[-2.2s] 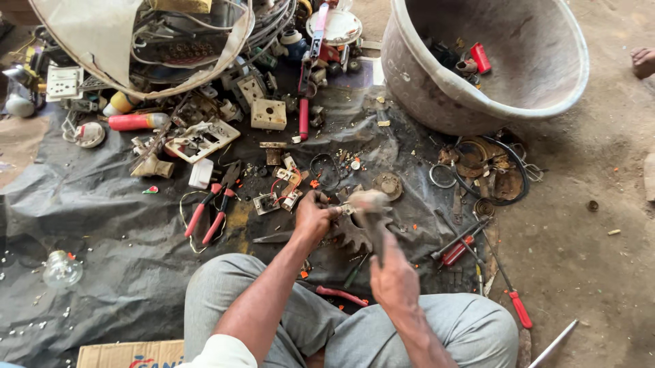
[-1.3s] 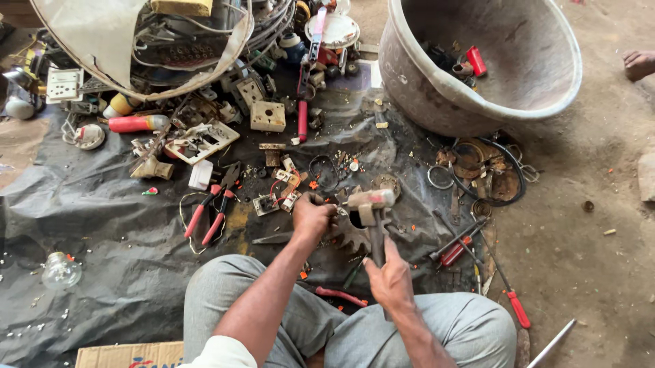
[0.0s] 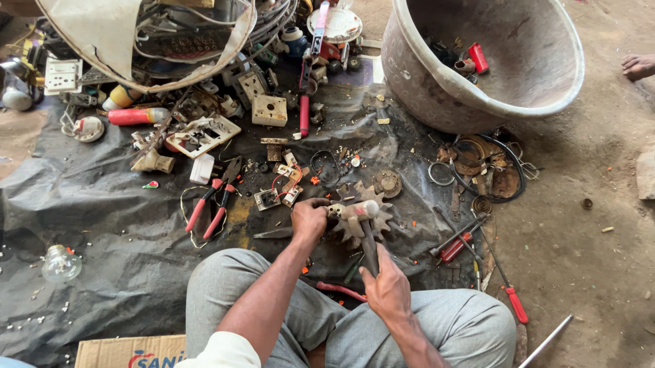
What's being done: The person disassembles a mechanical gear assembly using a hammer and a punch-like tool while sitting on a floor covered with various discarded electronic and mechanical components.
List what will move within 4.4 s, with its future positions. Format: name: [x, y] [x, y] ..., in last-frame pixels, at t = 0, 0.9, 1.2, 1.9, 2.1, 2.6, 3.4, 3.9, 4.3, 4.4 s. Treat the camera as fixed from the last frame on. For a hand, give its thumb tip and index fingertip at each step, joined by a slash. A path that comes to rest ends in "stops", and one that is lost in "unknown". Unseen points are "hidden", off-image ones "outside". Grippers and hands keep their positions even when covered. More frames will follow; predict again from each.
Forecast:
metal-handled hammer: [365, 233] [358, 224] [363, 229] [358, 220] [375, 220] [378, 238] [375, 247] stops
small white switch piece: [335, 211] [335, 208] [337, 209] [337, 208] [340, 208] [332, 192] [367, 238] [383, 251] stops
left hand: [325, 206]/[327, 201] [331, 205]/[330, 200] [329, 207]/[328, 202] [329, 204]/[328, 199] [329, 207]/[328, 200] [321, 193]/[323, 188] [349, 221]/[352, 221] [329, 204]/[332, 200] [341, 209]/[345, 201] [324, 195]/[329, 190]
right hand: [362, 267]/[376, 240] [367, 253]/[377, 225] [366, 256]/[378, 227] [365, 250]/[377, 221] [369, 249]/[386, 223] [363, 253]/[370, 252] [383, 228]/[372, 230] [394, 228]/[372, 212] [400, 226]/[369, 213] [401, 226]/[369, 213]

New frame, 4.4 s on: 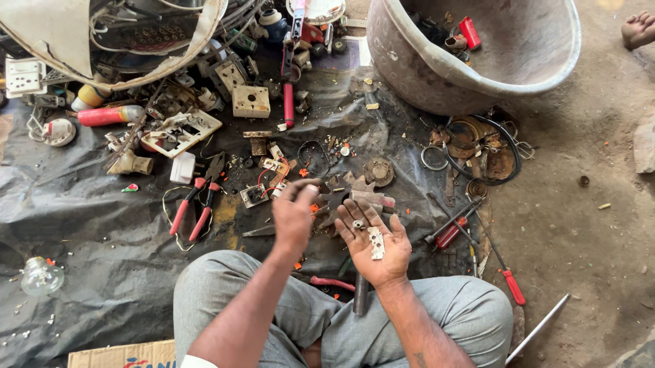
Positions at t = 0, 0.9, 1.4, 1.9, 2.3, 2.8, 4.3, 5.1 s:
small white switch piece: [376, 243] [294, 224] hidden hidden hidden hidden hidden hidden
left hand: [314, 187]/[319, 180] [291, 158]/[290, 159] [271, 166]/[269, 162] [342, 187]/[344, 177] [348, 211]/[356, 205] [285, 167]/[281, 163] [354, 218]/[351, 207] [280, 167]/[280, 165]
right hand: [394, 214]/[360, 202] [296, 215]/[288, 198] [108, 315]/[103, 281] [386, 228]/[397, 215] [380, 215]/[373, 209] [441, 189]/[430, 194] [368, 215]/[357, 222] [347, 152]/[352, 142]

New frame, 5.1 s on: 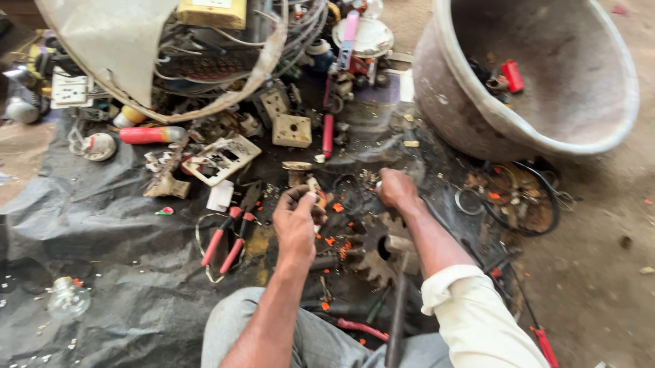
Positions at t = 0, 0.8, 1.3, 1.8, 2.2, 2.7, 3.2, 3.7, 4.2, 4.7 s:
small brass terminal piece: hidden hidden hidden hidden hidden hidden hidden hidden [359, 260] [371, 253]
left hand: [310, 193]/[309, 190] [317, 192]/[317, 189] [332, 192]/[317, 177] [319, 188]/[325, 190] [298, 184]/[305, 188] [317, 186]/[326, 188] [297, 170]/[306, 182] [291, 177]/[294, 186] outside [364, 259]/[359, 244]
right hand: [374, 179]/[380, 170] [347, 180]/[357, 176] [362, 182]/[366, 177] [373, 189]/[382, 177] [333, 215]/[338, 199] [341, 210]/[338, 190] [411, 279]/[415, 268] [331, 257]/[330, 250] [363, 261]/[354, 255] [367, 253]/[362, 247]

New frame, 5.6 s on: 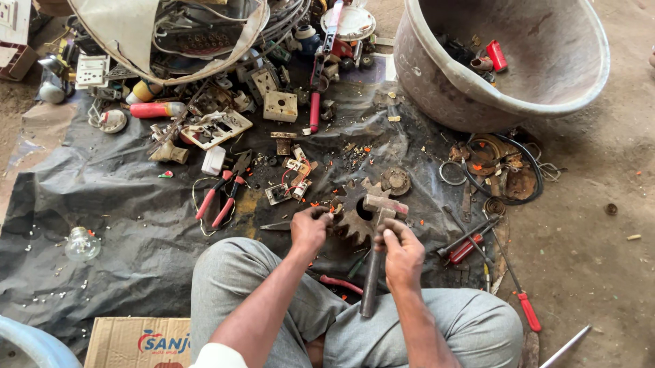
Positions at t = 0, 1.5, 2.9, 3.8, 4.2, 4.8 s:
steel punch chisel: [281, 226] [281, 226] [281, 226] [300, 190] [322, 179] [332, 190]
left hand: [332, 213]/[331, 209] [342, 215]/[331, 210] [338, 222]/[337, 220] [305, 197]/[296, 187] [338, 189]/[336, 181] [345, 198]/[340, 186]
right hand: [386, 228]/[384, 220] [350, 231]/[348, 213] [350, 230]/[345, 209] [345, 227]/[339, 203] [351, 238]/[345, 207] [351, 234]/[352, 210]

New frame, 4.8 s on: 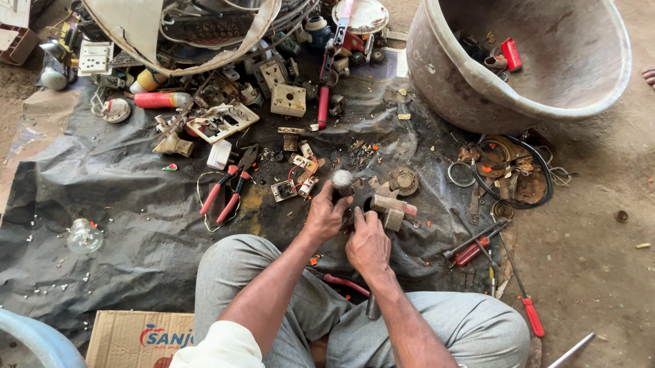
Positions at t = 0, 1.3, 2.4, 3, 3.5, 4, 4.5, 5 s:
metal-handled hammer: [387, 243] [387, 243] [391, 244] [415, 229] [416, 240] stops
steel punch chisel: [342, 189] [329, 193] [340, 198] [339, 199] [306, 174] [186, 176] [179, 185] [204, 167]
red-handled pliers: [233, 182] [233, 182] [233, 182] [233, 182] [233, 182] [233, 182] [247, 184] [339, 212]
left hand: [351, 195]/[346, 183] [340, 204]/[334, 198] [352, 212]/[346, 204] [346, 209]/[340, 204] [320, 181]/[311, 177] [205, 165]/[196, 166] [195, 174]/[189, 176] [222, 156]/[211, 156]
right hand: [356, 232]/[357, 207] [358, 203]/[360, 205] [372, 253]/[387, 255] [403, 237]/[409, 241] [409, 238]/[428, 233] [275, 224]/[281, 212] [254, 203]/[261, 212] [350, 240]/[349, 233]

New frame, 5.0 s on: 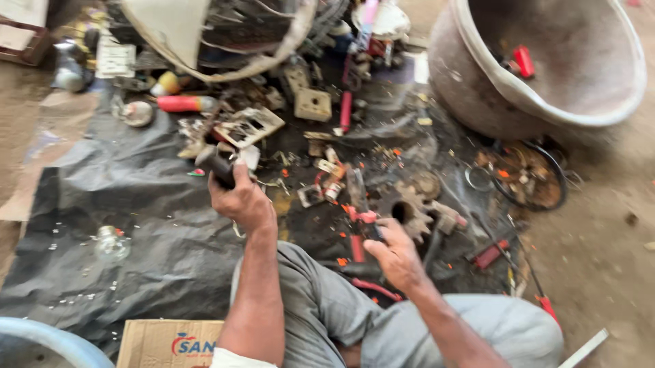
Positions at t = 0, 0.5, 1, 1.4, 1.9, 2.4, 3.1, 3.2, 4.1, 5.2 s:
steel punch chisel: [221, 171] [338, 180] [364, 200] [351, 196] [351, 195] [344, 192] [379, 215] [387, 241] [395, 228] [392, 232]
red-handled pliers: [361, 217] [391, 221] [396, 228] [387, 225] [387, 224] [387, 224] [384, 216] stops
left hand: [238, 160]/[225, 159] [350, 187]/[341, 177] [372, 213]/[363, 201] [362, 208]/[355, 200] [360, 208]/[352, 204] [355, 204]/[349, 202] [366, 205]/[376, 199] [354, 187]/[359, 181] [353, 183]/[347, 184] [378, 232]/[374, 227]
right hand: [366, 244]/[364, 237] [369, 247]/[390, 239] [380, 217]/[375, 206] [373, 250]/[399, 213] [375, 248]/[391, 211] [376, 248]/[388, 211] [392, 212]/[383, 204] [401, 213]/[395, 215] [378, 232]/[383, 221] [380, 224]/[382, 221]

